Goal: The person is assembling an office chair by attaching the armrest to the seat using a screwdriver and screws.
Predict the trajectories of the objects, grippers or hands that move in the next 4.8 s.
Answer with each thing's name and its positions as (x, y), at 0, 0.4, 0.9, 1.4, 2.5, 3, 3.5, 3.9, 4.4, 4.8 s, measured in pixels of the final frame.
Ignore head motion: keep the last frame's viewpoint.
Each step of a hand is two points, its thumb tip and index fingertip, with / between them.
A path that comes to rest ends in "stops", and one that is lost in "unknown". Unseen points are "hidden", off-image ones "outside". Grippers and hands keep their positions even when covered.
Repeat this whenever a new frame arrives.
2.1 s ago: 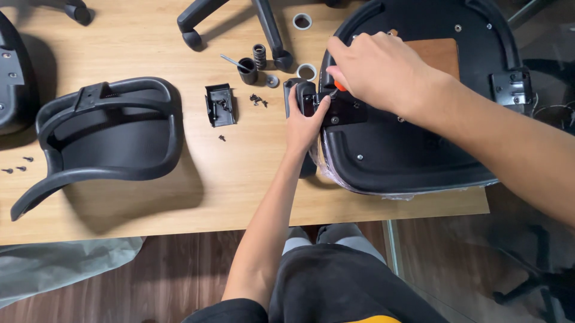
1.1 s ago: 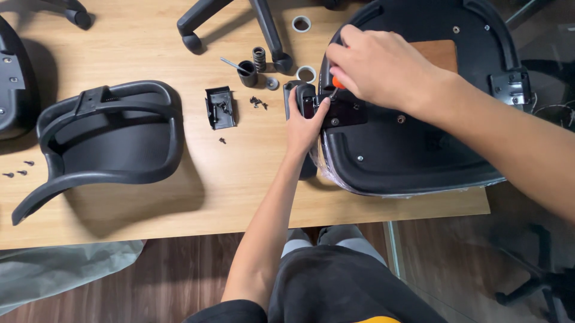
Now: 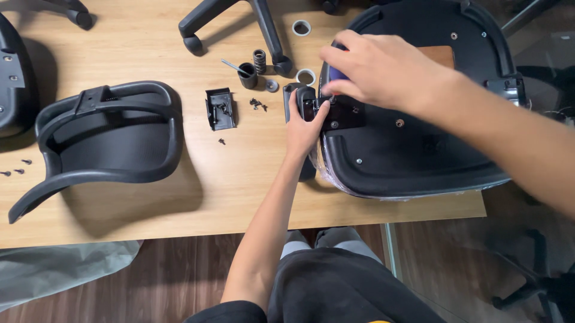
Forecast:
orange and blue screwdriver: (337, 76) (341, 80) (343, 78) (338, 89) (335, 82) (343, 78) (348, 81) (343, 79) (347, 76) (346, 72)
right hand: (327, 91)/(335, 62) (337, 82)/(343, 62) (329, 74)/(352, 52) (355, 92)/(332, 82) (337, 92)/(320, 72) (357, 83)/(345, 66) (340, 67)/(360, 55) (353, 85)/(341, 65) (343, 68)/(348, 51) (345, 78)/(343, 43)

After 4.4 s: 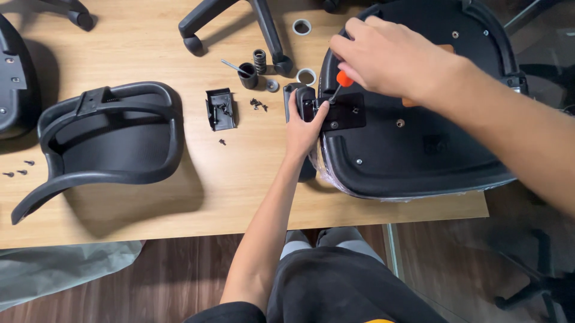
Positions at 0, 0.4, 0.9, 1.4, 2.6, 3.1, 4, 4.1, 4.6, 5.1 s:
small black screw: (331, 102) (334, 103) (333, 102) (332, 103) (335, 99) (336, 99) (343, 96) stops
left hand: (327, 105)/(294, 90) (328, 105)/(294, 91) (328, 104)/(296, 90) (328, 105)/(294, 91) (327, 104)/(293, 90) (327, 103)/(295, 89) (337, 104)/(327, 93) (336, 103)/(328, 90) (338, 97)/(327, 95) (339, 96)/(333, 88)
right hand: (342, 68)/(347, 51) (344, 78)/(342, 43) (355, 85)/(335, 70) (339, 65)/(360, 49) (336, 92)/(320, 62) (352, 85)/(323, 70) (349, 86)/(336, 72) (345, 88)/(335, 69) (347, 89)/(341, 63) (349, 76)/(369, 54)

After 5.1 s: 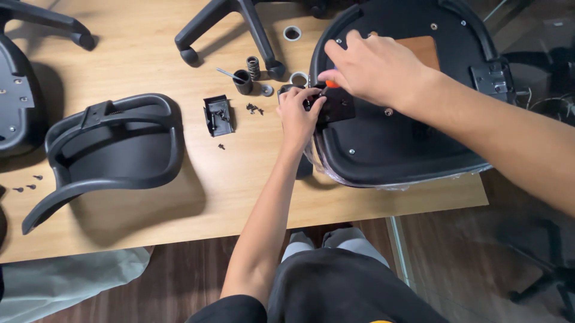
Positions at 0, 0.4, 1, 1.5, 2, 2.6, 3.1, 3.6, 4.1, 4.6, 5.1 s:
orange and blue screwdriver: (333, 83) (332, 79) (327, 79) (313, 64) (269, 116) (251, 147) (252, 144) (271, 74) (331, 75) (332, 86) (329, 91)
small black screw: (321, 94) (325, 93) (321, 95) (308, 92) (238, 133) (229, 161) (228, 159) (224, 150) stops
left hand: (324, 99)/(318, 91) (333, 110)/(325, 93) (332, 104)/(324, 97) (314, 99)/(307, 91) (248, 133)/(243, 131) (237, 162)/(233, 159) (234, 163)/(226, 156) (263, 105)/(265, 98) (327, 113)/(325, 105) (326, 121)/(328, 117) (324, 121)/(326, 116)
right hand: (328, 78)/(345, 57) (342, 84)/(333, 72) (331, 85)/(322, 68) (314, 62)/(310, 44) (281, 123)/(281, 108) (257, 151)/(263, 142) (257, 144)/(264, 138) (270, 73)/(277, 57) (319, 76)/(342, 56) (322, 92)/(340, 71) (312, 94)/(338, 83)

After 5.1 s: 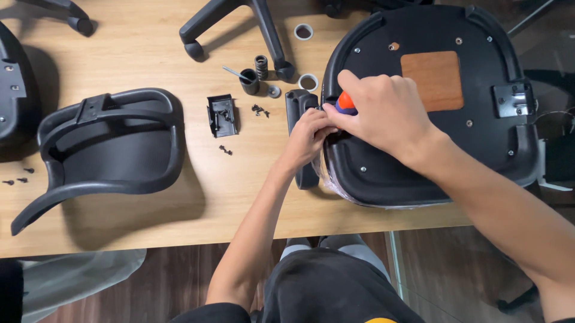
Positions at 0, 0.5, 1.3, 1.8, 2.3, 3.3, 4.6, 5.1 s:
orange and blue screwdriver: (346, 106) (337, 113) (344, 116) (343, 130) (350, 123) (336, 125) (353, 122) (344, 130)
left hand: (333, 129)/(335, 125) (336, 146)/(328, 107) (332, 142)/(326, 107) (348, 98)/(323, 90) (345, 97)/(321, 101) (338, 99)/(321, 95) (345, 91)/(322, 94) (337, 97)/(324, 86)
right hand: (327, 108)/(355, 97) (322, 122)/(342, 104) (331, 127)/(342, 106) (329, 137)/(357, 121) (342, 134)/(369, 115) (343, 126)/(356, 115) (376, 114)/(379, 110) (361, 118)/(370, 114)

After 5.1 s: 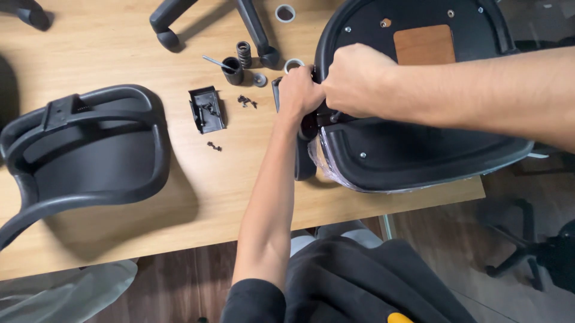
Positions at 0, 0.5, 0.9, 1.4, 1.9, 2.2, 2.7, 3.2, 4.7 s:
orange and blue screwdriver: (340, 112) (364, 95) (365, 90) (367, 84) (367, 90) (362, 99) (379, 79) (353, 66) hidden
left hand: (327, 79)/(313, 69) (339, 77)/(315, 78) (338, 71)/(315, 75) (330, 80)/(317, 73) (338, 76)/(313, 69) (317, 94)/(321, 105) (318, 95)/(320, 107) (318, 96)/(322, 110) (305, 110)/(311, 112)
right hand: (357, 98)/(366, 94) (360, 107)/(375, 102) (373, 110)/(366, 99) (383, 105)/(373, 101) (366, 101)/(373, 101) (370, 102)/(380, 103) (391, 111)/(381, 101) (364, 95)/(369, 88) (336, 118)/(343, 116)

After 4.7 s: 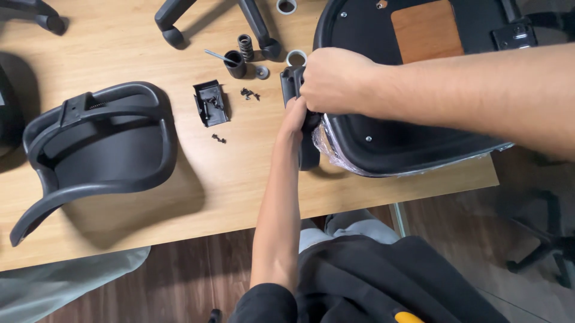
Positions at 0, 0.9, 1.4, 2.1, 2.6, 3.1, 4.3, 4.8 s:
left hand: (310, 94)/(317, 97) (316, 84)/(322, 94) (312, 88)/(321, 98) (322, 80)/(328, 91) (309, 90)/(318, 96) (323, 85)/(329, 96) stops
right hand: (338, 94)/(345, 92) (346, 85)/(345, 81) (339, 91)/(340, 86) (363, 83)/(365, 78) (341, 110)/(334, 103) (362, 94)/(365, 84) (343, 82)/(346, 77) (347, 83)/(362, 71)

